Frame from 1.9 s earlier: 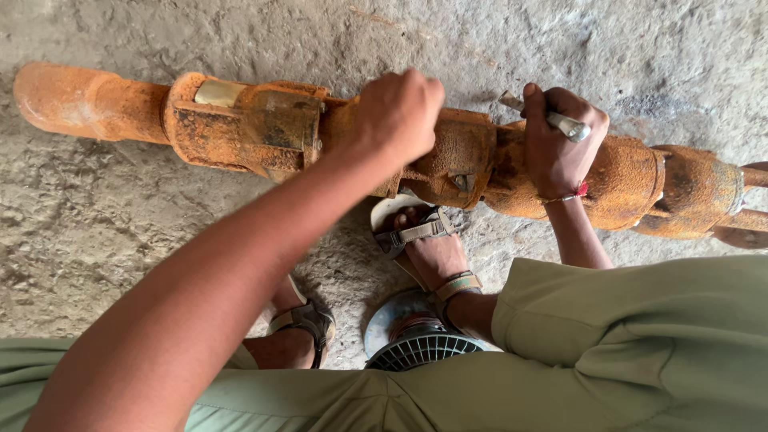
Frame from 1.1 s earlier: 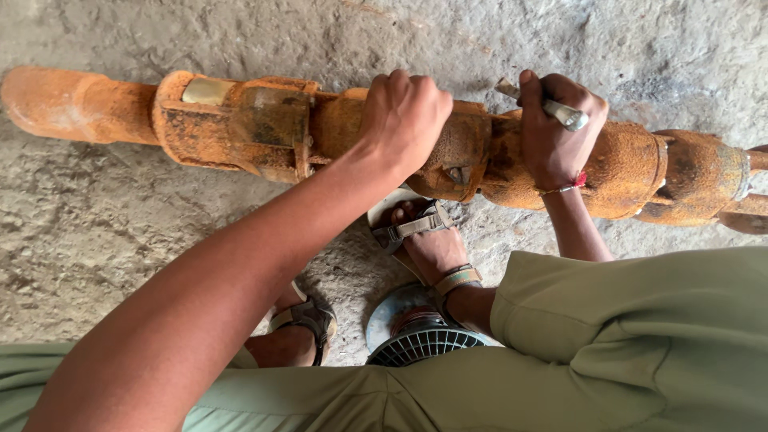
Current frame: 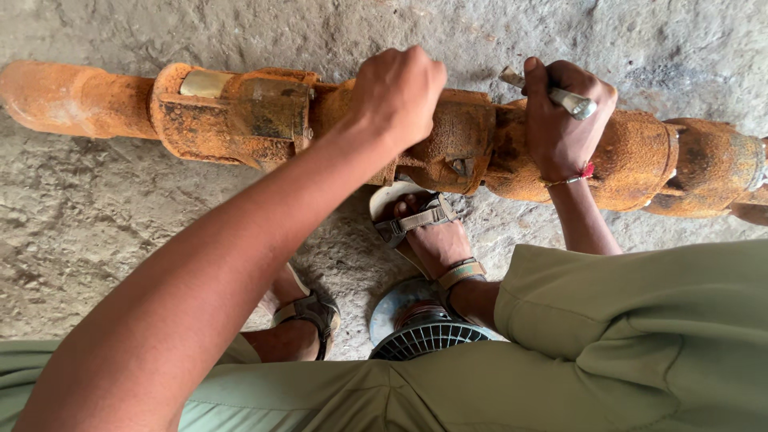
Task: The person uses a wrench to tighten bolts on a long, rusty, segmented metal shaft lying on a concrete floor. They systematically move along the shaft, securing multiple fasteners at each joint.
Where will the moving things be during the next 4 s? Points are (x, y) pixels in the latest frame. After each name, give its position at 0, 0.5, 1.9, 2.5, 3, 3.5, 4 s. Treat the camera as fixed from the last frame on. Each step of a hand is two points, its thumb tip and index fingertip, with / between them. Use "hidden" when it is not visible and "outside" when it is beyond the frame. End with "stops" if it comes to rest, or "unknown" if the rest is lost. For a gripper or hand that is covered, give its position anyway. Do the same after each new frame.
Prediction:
left hand: (396, 87)/(407, 91) (396, 103)/(405, 98) (395, 104)/(400, 95) (393, 93)/(399, 91) (390, 100)/(390, 97) (391, 94)/(392, 89) (386, 90)/(389, 85)

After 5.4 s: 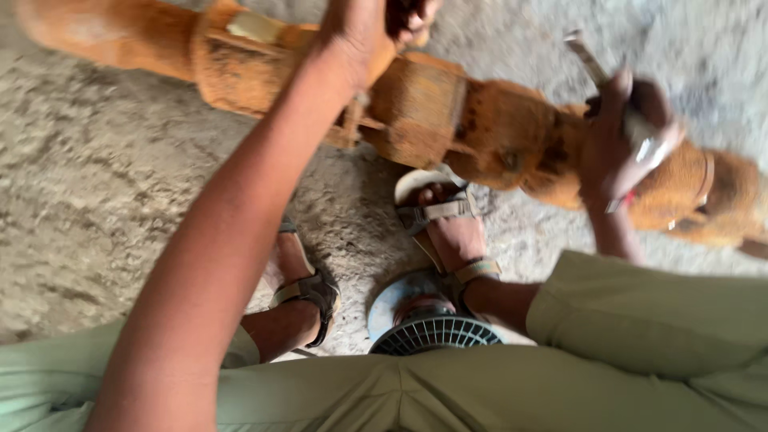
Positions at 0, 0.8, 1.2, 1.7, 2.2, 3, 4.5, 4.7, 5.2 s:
long rusty segmented metal shaft: (450, 122) (450, 80) (474, 15) (481, 7) (492, 6) outside outside stops
silver double-ended ring wrench: (613, 96) (501, 67) outside outside (615, 23) outside outside outside outside
right hand: (614, 76)/(596, 100) (478, 70)/(477, 30) outside outside (593, 37)/(604, 1) outside outside outside outside

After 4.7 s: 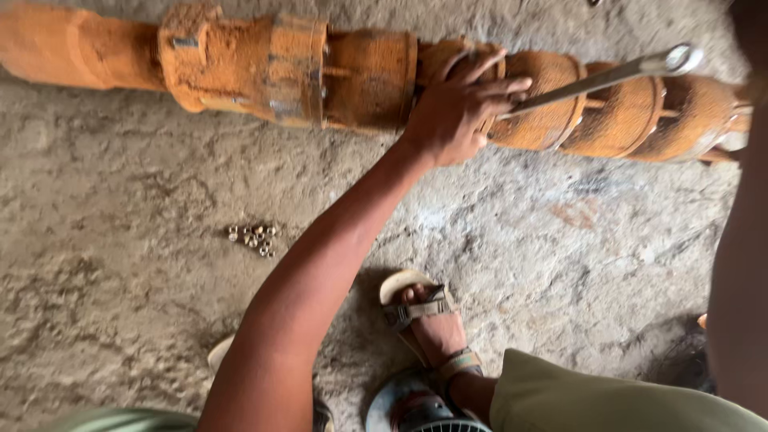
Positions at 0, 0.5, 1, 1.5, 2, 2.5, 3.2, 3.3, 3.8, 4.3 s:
silver double-ended ring wrench: (594, 84) (593, 83) (533, 185) (484, 159) (518, 189) (599, 131) (506, 176) (496, 153) (572, 176) (522, 185)
left hand: (481, 129)/(519, 105) (487, 123)/(521, 103) (486, 128)/(521, 111) (477, 131)/(525, 89) (480, 129)/(528, 77) (483, 104)/(527, 48) unknown
right hand: (627, 35)/(616, 21) (561, 112)/(558, 100) (500, 232)/(483, 215) (486, 170)/(498, 173) (511, 175)/(513, 196) (557, 131)/(565, 137) (493, 161)/(505, 173) (489, 157)/(491, 164) (534, 181)/(541, 186) (518, 166)/(530, 169)

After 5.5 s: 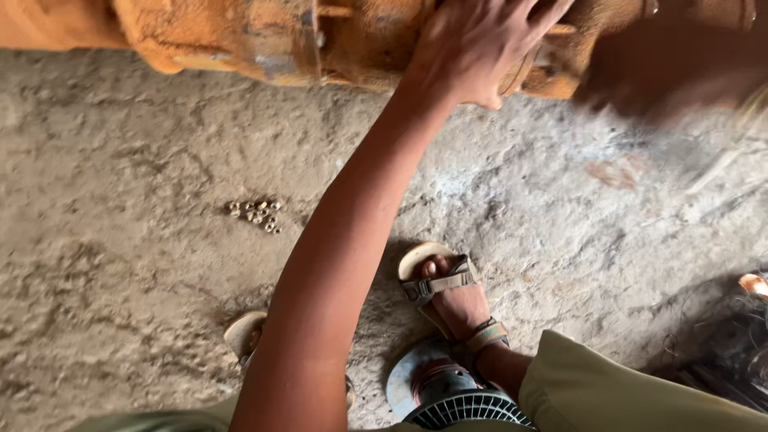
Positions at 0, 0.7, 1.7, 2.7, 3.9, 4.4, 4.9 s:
silver double-ended ring wrench: (630, 102) (559, 136) (413, 45) (415, 43) (416, 42) (418, 39) (506, 58)
right hand: (587, 78)/(597, 84) (547, 129)/(535, 142) (511, 61)/(511, 57) (521, 51)/(519, 53) (521, 57)/(531, 60) (530, 51)/(531, 61) (465, 117)/(482, 82)

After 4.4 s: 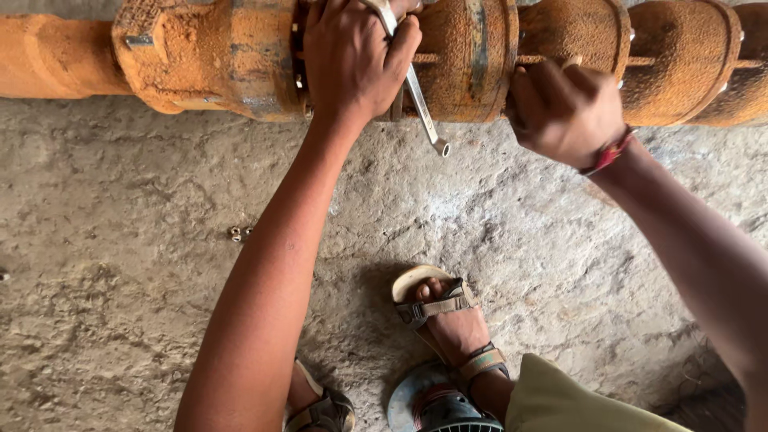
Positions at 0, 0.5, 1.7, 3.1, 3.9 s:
silver double-ended ring wrench: (408, 70) (491, 85) (549, 174) (652, 105) (547, 173)
left hand: (409, 14)/(404, 9) (503, 65)/(488, 38) (486, 121)/outside (488, 117)/(496, 1) (490, 122)/(496, 7)
right hand: (521, 75)/(524, 85) (455, 142)/(469, 109) (533, 156)/(574, 173) (592, 118)/(591, 112) (539, 160)/(558, 162)

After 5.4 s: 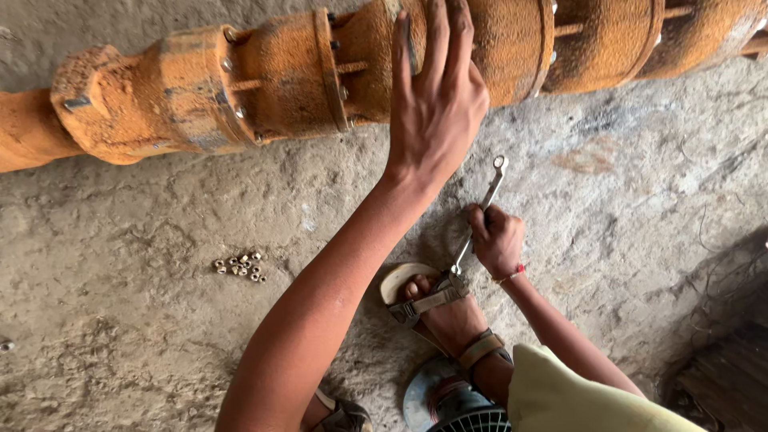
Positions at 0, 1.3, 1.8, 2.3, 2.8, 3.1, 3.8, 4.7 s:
silver double-ended ring wrench: (479, 216) (476, 216) (477, 214) (478, 215) (479, 215) (478, 213) (476, 214) (524, 153)
left hand: (464, 77)/(451, 86) (458, 80)/(449, 64) (453, 55)/(455, 45) (460, 67)/(452, 55) (469, 60)/(465, 27) (467, 78)/(470, 58) (464, 72)/(469, 46) (430, 136)/(430, 11)
right hand: (476, 200)/(473, 219) (471, 205)/(472, 222) (473, 202)/(471, 221) (476, 202)/(475, 225) (474, 203)/(476, 227) (473, 201)/(475, 225) (471, 201)/(471, 222) (503, 148)/(524, 180)

